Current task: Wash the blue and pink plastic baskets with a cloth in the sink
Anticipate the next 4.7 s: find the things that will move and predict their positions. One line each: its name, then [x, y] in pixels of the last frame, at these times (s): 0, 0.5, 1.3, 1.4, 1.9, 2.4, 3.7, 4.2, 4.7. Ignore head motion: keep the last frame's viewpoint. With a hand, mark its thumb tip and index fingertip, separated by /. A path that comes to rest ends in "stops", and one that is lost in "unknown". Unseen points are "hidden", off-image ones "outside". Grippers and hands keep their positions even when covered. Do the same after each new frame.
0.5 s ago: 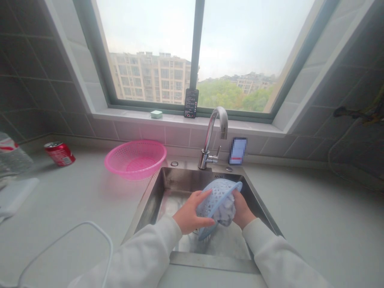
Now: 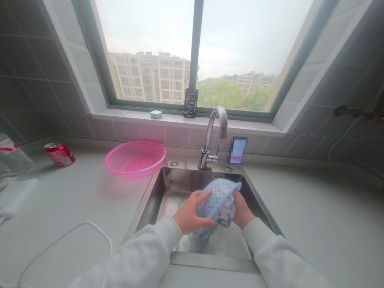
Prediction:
grey-white cloth: [226, 212] [226, 211] [223, 213] [227, 209] [224, 211] [221, 218] [222, 220] [218, 227] [221, 220]
right hand: [224, 187]/[219, 190] [226, 186]/[219, 189] [225, 186]/[222, 191] [227, 186]/[222, 190] [221, 190]/[219, 189] [217, 193]/[215, 193] [219, 192]/[214, 191] [217, 195]/[213, 193] [221, 191]/[217, 192]

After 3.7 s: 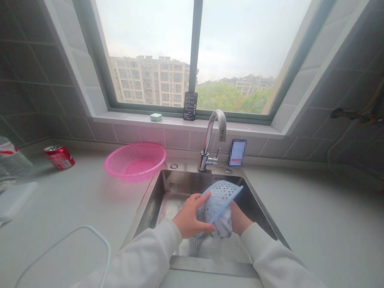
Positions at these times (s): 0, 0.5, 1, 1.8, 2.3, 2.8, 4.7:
grey-white cloth: [222, 223] [219, 230] [221, 223] [218, 230] [221, 225] [223, 221] [227, 213]

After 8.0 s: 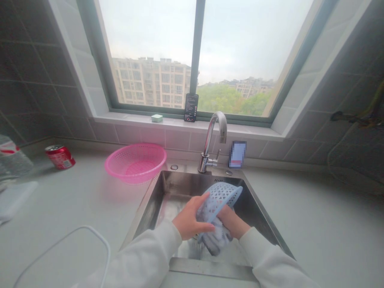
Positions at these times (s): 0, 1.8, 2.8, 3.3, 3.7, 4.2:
blue perforated plastic basket: [217, 207] [215, 208] [216, 208] [219, 207] [220, 214] [219, 219]
grey-white cloth: [217, 235] [223, 219] [223, 218] [219, 229] stops
right hand: [214, 202]/[212, 197] [220, 195]/[215, 197] [224, 193]/[221, 194] [217, 196]/[212, 192] unknown

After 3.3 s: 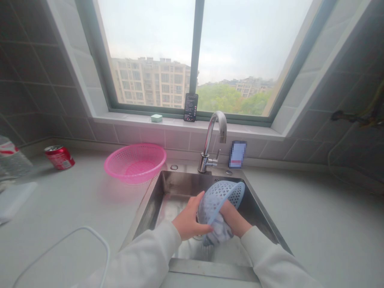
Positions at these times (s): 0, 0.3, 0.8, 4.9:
blue perforated plastic basket: [219, 207] [220, 214] [219, 219] [217, 211]

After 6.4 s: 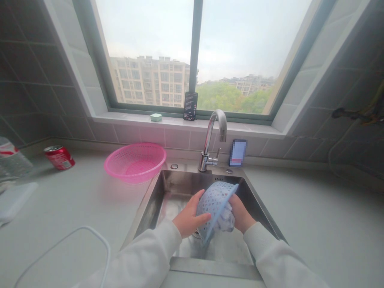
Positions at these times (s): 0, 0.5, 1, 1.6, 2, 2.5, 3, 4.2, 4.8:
grey-white cloth: [226, 218] [225, 218] [223, 221] [223, 220] [223, 219] [224, 217] [224, 217] [218, 229] [223, 214]
left hand: [211, 217]/[203, 191] [215, 233]/[202, 189] [214, 230]/[202, 190] [212, 229]/[207, 195] [213, 231]/[207, 195] [214, 233]/[204, 191] [214, 233]/[206, 191] [214, 231]/[206, 192] [214, 228]/[205, 191]

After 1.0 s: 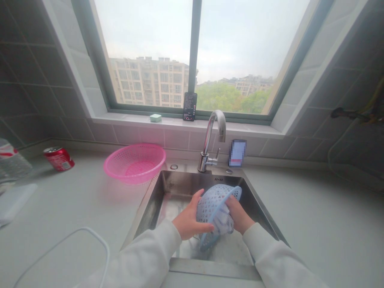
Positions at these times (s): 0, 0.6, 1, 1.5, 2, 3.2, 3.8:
grey-white cloth: [223, 221] [222, 220] [223, 219] [224, 218] [223, 218] [218, 229] [223, 215]

